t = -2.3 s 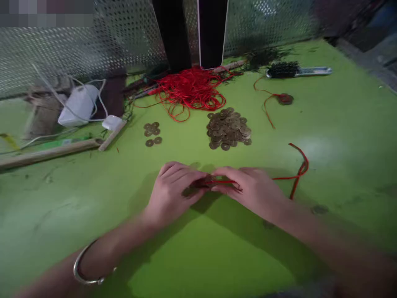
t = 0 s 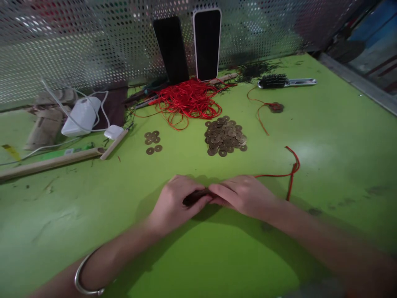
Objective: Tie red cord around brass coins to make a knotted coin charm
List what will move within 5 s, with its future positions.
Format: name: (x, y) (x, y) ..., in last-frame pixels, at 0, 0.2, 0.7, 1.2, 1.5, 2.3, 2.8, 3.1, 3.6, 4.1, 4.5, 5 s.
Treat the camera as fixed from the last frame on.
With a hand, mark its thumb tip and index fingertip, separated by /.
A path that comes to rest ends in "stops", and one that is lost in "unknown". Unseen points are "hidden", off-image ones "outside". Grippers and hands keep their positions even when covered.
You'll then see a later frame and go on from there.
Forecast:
brass coin charm with red cord: (200, 195) (201, 192) (202, 183) (196, 195) (195, 219) (194, 206) (195, 215) (192, 216) (192, 214) (194, 218) (204, 199) (211, 204)
left hand: (209, 198)/(207, 194) (210, 200)/(206, 187) (204, 190)/(205, 178) (202, 201)/(202, 188) (199, 230)/(198, 212) (192, 219)/(195, 205) (195, 224)/(193, 209) (194, 225)/(193, 213) (193, 223)/(196, 211) (196, 229)/(194, 214) (195, 199)/(192, 184) (203, 201)/(205, 190)
right hand: (212, 197)/(212, 191) (212, 194)/(209, 186) (215, 185)/(209, 175) (207, 196)/(203, 180) (208, 214)/(206, 196) (215, 210)/(212, 190) (209, 224)/(203, 201) (202, 226)/(198, 204) (203, 222)/(198, 203) (207, 227)/(201, 204) (234, 217)/(230, 186) (240, 224)/(232, 189)

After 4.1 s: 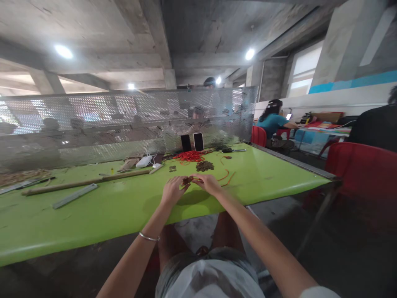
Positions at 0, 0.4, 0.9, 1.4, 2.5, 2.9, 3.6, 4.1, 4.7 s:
brass coin charm with red cord: (188, 180) (192, 173) (194, 174) stops
left hand: (188, 185)/(188, 179) (189, 173)/(189, 173) (192, 175)/(194, 175) stops
right hand: (192, 182)/(191, 177) (200, 172)/(201, 167) (201, 172)/(200, 167) (200, 173)/(200, 168) (199, 176)/(200, 170) (197, 177)/(198, 171) (200, 175)/(200, 170) (198, 176)/(199, 171) (198, 178)/(197, 173)

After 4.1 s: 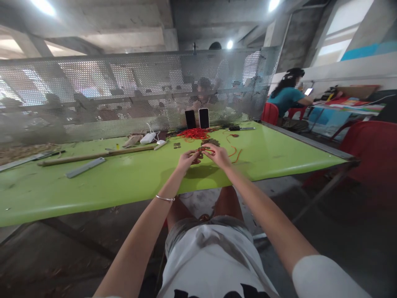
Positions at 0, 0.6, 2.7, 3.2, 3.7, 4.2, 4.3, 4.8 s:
brass coin charm with red cord: (200, 153) (199, 153) (196, 155) (193, 154) (186, 150) (189, 152) (190, 153) (194, 154)
left hand: (197, 151)/(199, 152) (195, 150)/(197, 151) (198, 154)/(198, 154) (195, 152)/(195, 152) (187, 148)/(187, 149) (187, 149)/(188, 150) (188, 149)/(189, 150) (192, 151)/(193, 151)
right hand: (202, 152)/(203, 147) (202, 153)/(201, 149) (201, 161)/(201, 149) (202, 154)/(204, 153) (220, 142)/(222, 143) (233, 136)/(235, 133) (230, 136)/(232, 134) (206, 154)/(206, 149)

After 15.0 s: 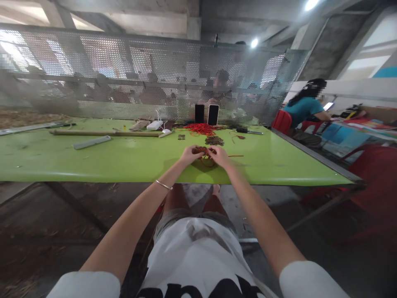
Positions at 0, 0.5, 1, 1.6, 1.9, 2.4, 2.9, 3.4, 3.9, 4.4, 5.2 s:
right hand: (205, 150)/(204, 151) (207, 148)/(206, 148) (207, 147)/(206, 148) (207, 148)/(206, 149) (207, 147)/(207, 148) (207, 148)/(207, 149) (207, 147)/(208, 149) (209, 147)/(210, 148) (211, 145)/(212, 147) (208, 148)/(208, 150) (218, 142)/(218, 142)

